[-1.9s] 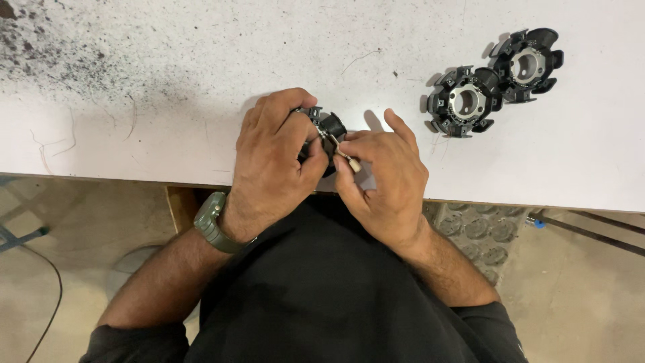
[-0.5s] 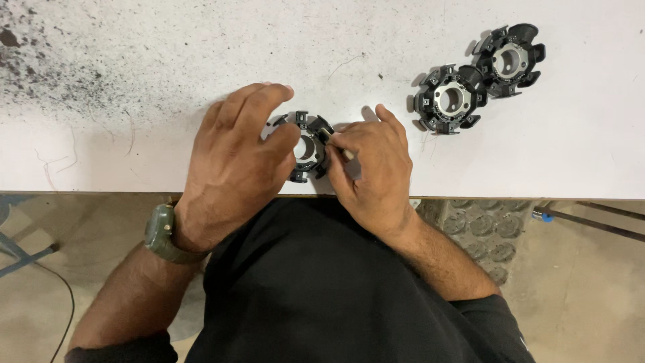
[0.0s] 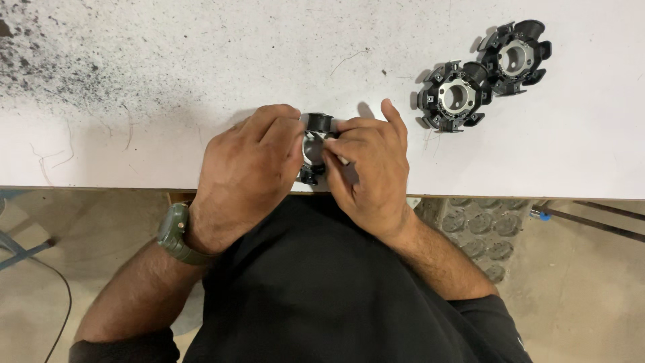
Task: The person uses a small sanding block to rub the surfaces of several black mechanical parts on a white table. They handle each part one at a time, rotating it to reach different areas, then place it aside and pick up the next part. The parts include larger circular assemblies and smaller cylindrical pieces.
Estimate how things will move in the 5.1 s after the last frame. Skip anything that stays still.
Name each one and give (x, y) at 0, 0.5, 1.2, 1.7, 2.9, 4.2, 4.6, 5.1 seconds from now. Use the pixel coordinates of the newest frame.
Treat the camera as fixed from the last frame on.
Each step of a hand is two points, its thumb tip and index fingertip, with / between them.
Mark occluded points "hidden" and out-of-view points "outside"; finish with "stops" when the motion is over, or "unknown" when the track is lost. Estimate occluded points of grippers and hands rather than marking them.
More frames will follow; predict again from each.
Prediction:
small blade tool with cream handle: (338, 155) (323, 143) (582, 140) (563, 151) (512, 113) (351, 130) (364, 139) (356, 184)
large black ring stator with metal hub: (313, 149) (313, 147) (460, 121) (580, 41) outside outside outside hidden
large black ring stator with metal hub: (456, 96) (456, 96) (456, 96) (537, 59) outside outside outside hidden
large black ring stator with metal hub: (515, 57) (515, 57) (515, 57) (524, 74) outside stops
small black cylindrical coil: hidden hidden hidden hidden hidden (334, 151) (348, 153) (340, 155)
left hand: (300, 138)/(297, 126) (301, 150)/(295, 136) (432, 166)/(445, 78) (502, 99)/(574, 12) unknown
right hand: (326, 150)/(330, 145) (322, 150)/(326, 146) (574, 149)/(594, 150) (563, 157)/(579, 158) (507, 121)/(528, 112) (326, 173)/(338, 140) (337, 169)/(359, 150) (352, 186)/(361, 180)

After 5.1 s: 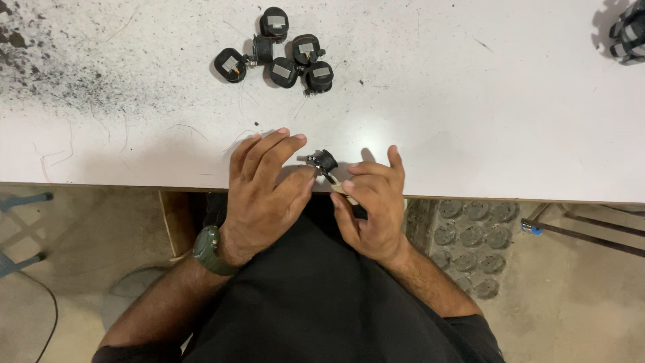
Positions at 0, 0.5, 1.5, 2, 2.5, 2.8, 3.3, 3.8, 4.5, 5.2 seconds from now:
small blade tool with cream handle: (339, 188) (332, 184) (324, 174) (349, 148) (348, 150) (346, 149) (345, 148) (335, 187) (363, 150) (358, 133)
small black cylindrical coil: (324, 161) (324, 162) (321, 160) (326, 159) (325, 161) (322, 161) (320, 163) (328, 161) (360, 137) (404, 105)
small black cylindrical coil: (319, 77) (319, 77) (319, 77) (319, 77) (319, 77) (319, 77) (319, 77) (319, 77) (319, 77) (336, 149)
left hand: (310, 177)/(307, 173) (312, 176)/(312, 177) (307, 173)/(306, 169) (323, 155)/(317, 151) (307, 166)/(307, 160) (308, 169)/(306, 166) (299, 169)/(299, 162) (313, 173)/(306, 168) (326, 136)/(315, 115) (322, 155)/(334, 131)
right hand: (335, 191)/(343, 184) (328, 187)/(334, 184) (328, 182)/(326, 186) (324, 173)/(336, 155) (323, 178)/(336, 163) (320, 179)/(335, 162) (325, 180)/(335, 161) (328, 190)/(335, 186) (359, 161)/(361, 154) (331, 164)/(347, 143)

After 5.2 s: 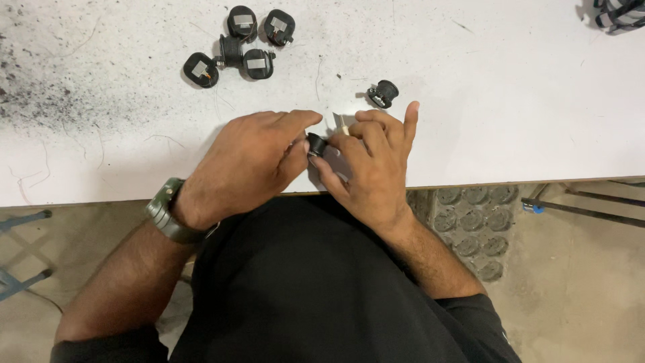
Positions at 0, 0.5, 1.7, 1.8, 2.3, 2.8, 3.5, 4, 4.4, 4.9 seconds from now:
small blade tool with cream handle: (342, 126) (343, 143) (327, 185) (326, 184) (322, 189) (323, 185) (322, 186) (310, 172) (337, 162) (329, 137)
small black cylindrical coil: (315, 145) (314, 156) (307, 160) stops
left hand: (305, 151)/(315, 126) (303, 170)/(300, 162) (291, 166)/(295, 157) (289, 169)/(293, 161) (289, 171)/(287, 166) (288, 169)/(289, 166) (289, 168)/(286, 165) (292, 170)/(293, 164) (286, 168)/(274, 152) (289, 161)/(283, 160)
right hand: (317, 160)/(331, 138) (319, 171)/(336, 159) (317, 182)/(318, 173) (317, 181)/(319, 173) (313, 186)/(316, 179) (315, 179)/(315, 173) (313, 182)/(315, 177) (317, 174)/(311, 179) (325, 171)/(320, 165) (306, 170)/(314, 147)

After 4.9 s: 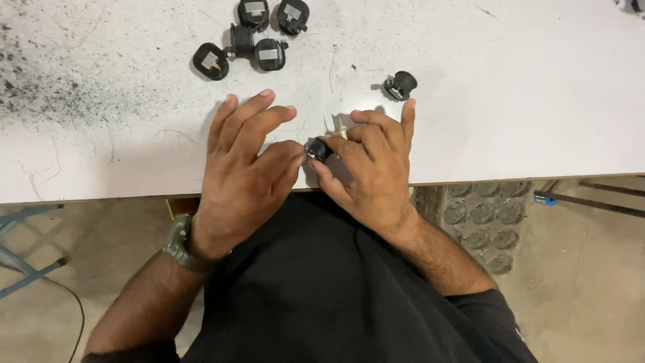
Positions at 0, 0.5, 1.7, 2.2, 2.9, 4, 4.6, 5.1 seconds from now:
small blade tool with cream handle: (342, 130) (331, 134) (355, 134) (348, 128) (335, 122) (342, 129) (349, 159) (335, 178)
small black cylindrical coil: (317, 149) (312, 158) (352, 119) (379, 85) stops
small black cylindrical coil: (269, 54) (269, 54) (269, 54) (291, 137) (316, 152) (319, 147) stops
left hand: (301, 156)/(295, 154) (296, 160)/(293, 153) (307, 125)/(289, 106) (284, 145)/(293, 115) (317, 179)/(322, 137) (308, 155)/(306, 148) (308, 163)/(300, 156) (305, 158)/(303, 157)
right hand: (317, 164)/(326, 140) (310, 172)/(321, 148) (358, 145)/(355, 140) (334, 167)/(335, 139) (315, 161)/(330, 136) (317, 162)/(335, 143) (335, 172)/(339, 163) (326, 171)/(328, 167)

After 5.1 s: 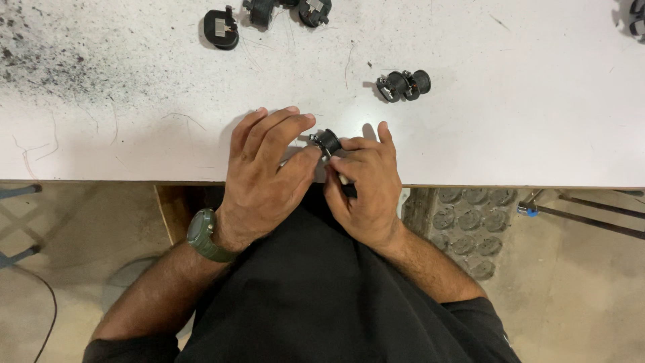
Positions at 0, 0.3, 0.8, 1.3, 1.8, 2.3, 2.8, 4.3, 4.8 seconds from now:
small blade tool with cream handle: (341, 175) (340, 175) (331, 168) (335, 162) (333, 164) (330, 164) (336, 158) (353, 153) (342, 182)
small black cylindrical coil: (326, 142) (326, 142) (324, 141) (325, 138) (324, 139) (322, 140) (324, 140) (329, 152) (332, 155)
left hand: (312, 154)/(312, 152) (318, 155)/(316, 154) (310, 153)/(310, 150) (311, 156)/(310, 152) (311, 150)/(308, 150) (309, 153)/(309, 150) (309, 157)/(305, 145) (312, 161)/(301, 160) (317, 165)/(306, 162)

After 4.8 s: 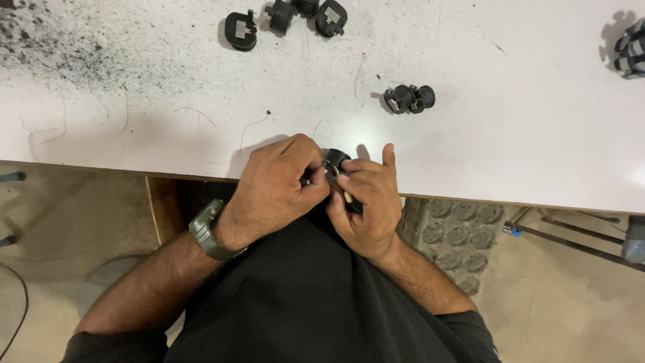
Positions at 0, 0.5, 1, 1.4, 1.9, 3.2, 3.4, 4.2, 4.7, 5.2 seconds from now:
small blade tool with cream handle: (344, 189) (391, 143) (353, 135) (346, 130) (348, 136) (358, 171) (403, 162) (361, 144) stops
small black cylindrical coil: (336, 162) (391, 112) stops
small black cylindrical coil: (240, 30) (240, 30) (326, 143) (329, 155) (330, 153) (339, 155) stops
left hand: (321, 171)/(311, 167) (276, 74)/(241, 39) (331, 154)/(316, 131) (338, 172)/(321, 137) (319, 168)/(312, 163) (331, 179)/(312, 154) (359, 201)/(322, 147) (309, 187)/(309, 135) (297, 192)/(286, 189) (306, 170)/(295, 167)
right hand: (335, 184)/(341, 181) (382, 148)/(383, 142) (325, 171)/(342, 142) (323, 162)/(336, 144) (322, 166)/(340, 146) (356, 178)/(371, 167) (395, 166)/(419, 160) (329, 170)/(352, 155) (330, 166)/(356, 153) (330, 164)/(353, 151)

